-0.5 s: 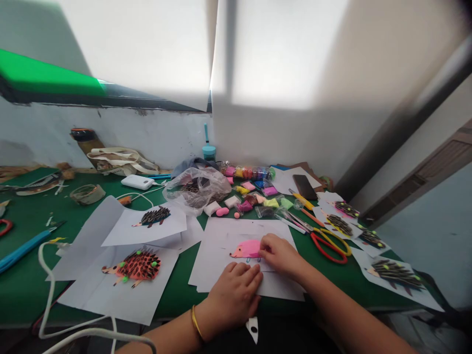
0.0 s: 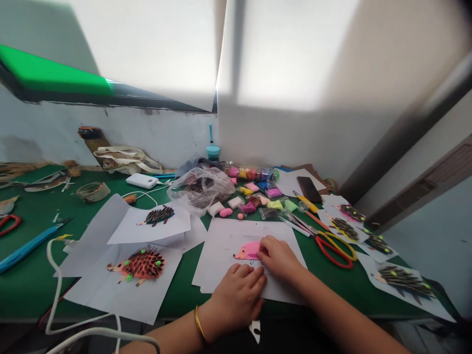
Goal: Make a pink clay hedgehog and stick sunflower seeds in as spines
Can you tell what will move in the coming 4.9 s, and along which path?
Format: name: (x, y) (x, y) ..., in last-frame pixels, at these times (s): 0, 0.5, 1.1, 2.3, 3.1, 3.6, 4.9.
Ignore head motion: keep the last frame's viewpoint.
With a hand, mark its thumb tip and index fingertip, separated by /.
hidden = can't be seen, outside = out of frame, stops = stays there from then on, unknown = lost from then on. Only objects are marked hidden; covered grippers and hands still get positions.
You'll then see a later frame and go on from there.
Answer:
packet of brown clay: (254, 203) (254, 203) (254, 203) (254, 203) (254, 203) (256, 201) (257, 218)
packet of magenta clay: (248, 208) (248, 208) (248, 208) (248, 208) (248, 208) (248, 208) (239, 233)
left hand: (264, 304)/(268, 279) (263, 304)/(268, 280) (263, 304)/(268, 281) (240, 215)/(239, 216) (240, 227)/(240, 226) (234, 227)/(243, 217) (244, 231)/(239, 223)
right hand: (262, 251)/(263, 254) (290, 237)/(286, 239) (272, 262)/(265, 251) (279, 248)/(276, 236) (279, 249)/(275, 239) (268, 211)/(266, 206) (258, 221)/(255, 215)

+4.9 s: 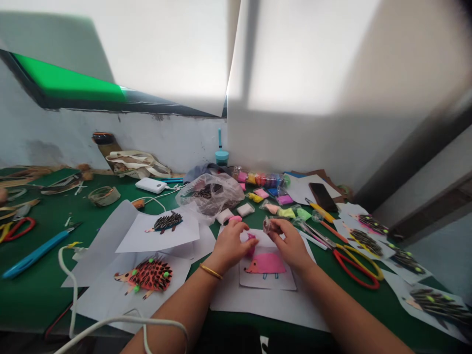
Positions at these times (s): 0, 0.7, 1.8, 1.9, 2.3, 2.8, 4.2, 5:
packet of brown clay: (271, 227) (276, 226) (267, 235) (267, 235) (265, 233) (259, 225) (261, 220) (261, 220)
packet of magenta clay: (251, 243) (258, 223) (260, 222) (260, 222) (260, 222) (251, 225) (260, 206) (260, 206)
left hand: (256, 241)/(251, 232) (261, 228)/(258, 220) (262, 235)/(262, 235) (262, 235)/(260, 236) (259, 231)/(259, 235) (244, 214)/(246, 212) (269, 238)/(264, 248) (248, 237)/(249, 234)
right hand: (271, 231)/(268, 223) (276, 230)/(273, 224) (265, 240)/(264, 237) (263, 240)/(263, 236) (268, 235)/(266, 236) (260, 227)/(259, 228) (268, 241)/(263, 244) (287, 238)/(285, 239)

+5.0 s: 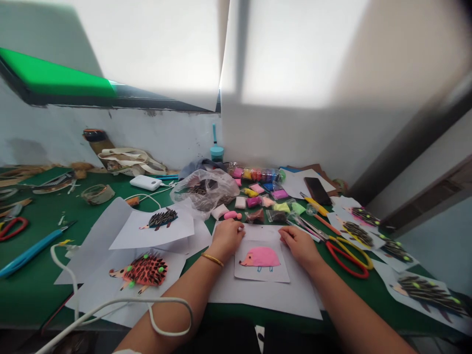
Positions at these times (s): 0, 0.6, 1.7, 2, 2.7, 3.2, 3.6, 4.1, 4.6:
left hand: (243, 232)/(244, 229) (250, 242)/(251, 239) (232, 224)/(232, 221) (243, 231)/(242, 229) (251, 237)/(250, 235) (258, 229)/(261, 232) (277, 256)/(279, 260) (273, 261)/(268, 265) (270, 258)/(272, 266)
right hand: (281, 232)/(279, 234) (281, 232)/(282, 235) (280, 232)/(281, 239) (282, 232)/(277, 230) (281, 232)/(281, 236) (281, 239)/(276, 233) (278, 258)/(270, 254) (280, 265)/(272, 258) (280, 268)/(271, 259)

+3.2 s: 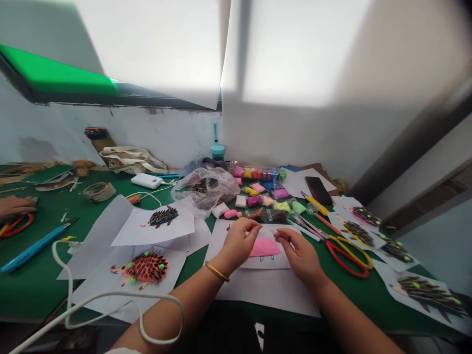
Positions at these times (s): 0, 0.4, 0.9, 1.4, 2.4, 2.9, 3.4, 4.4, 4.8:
small piece of brown clay: hidden (270, 255) (269, 259) (269, 260) (269, 260) (269, 261) (272, 261) (284, 253) (266, 259)
left hand: (258, 227)/(261, 231) (277, 254)/(279, 258) (273, 259)/(267, 263) (269, 256)/(271, 264) (270, 259)/(270, 267) (269, 257)/(271, 268) (275, 261)/(273, 277) (268, 263)/(270, 268) (262, 288)/(266, 275)
right hand: (281, 237)/(276, 232) (278, 257)/(270, 252) (279, 263)/(271, 256) (279, 266)/(271, 258) (274, 271)/(268, 258) (274, 271)/(269, 258) (279, 266)/(273, 266) (286, 252)/(283, 251) (268, 258)/(263, 258)

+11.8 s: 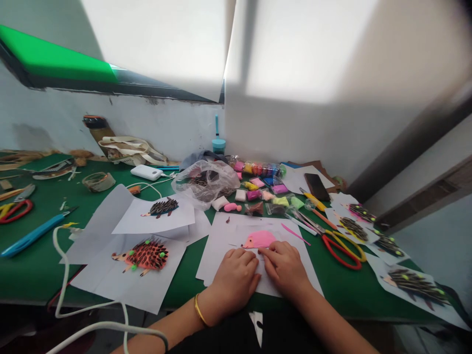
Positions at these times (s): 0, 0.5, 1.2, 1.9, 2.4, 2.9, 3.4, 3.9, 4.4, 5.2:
small piece of brown clay: (228, 220) (228, 220) (228, 220) (228, 220) (228, 220) (242, 228) (259, 238) (264, 253) stops
left hand: (258, 275)/(259, 266) (258, 275)/(259, 267) (258, 275)/(259, 266) (258, 275)/(260, 266) (258, 277)/(259, 269) (229, 221)/(230, 219) (259, 239)/(261, 241) (268, 251)/(264, 239) (269, 253)/(266, 243) (270, 258)/(267, 248)
right hand: (267, 256)/(259, 250) (267, 255)/(259, 250) (267, 258)/(259, 254) (266, 258)/(257, 252) (266, 260)/(259, 257) (271, 255)/(265, 248) (276, 253)/(269, 242) (268, 255)/(263, 256) stops

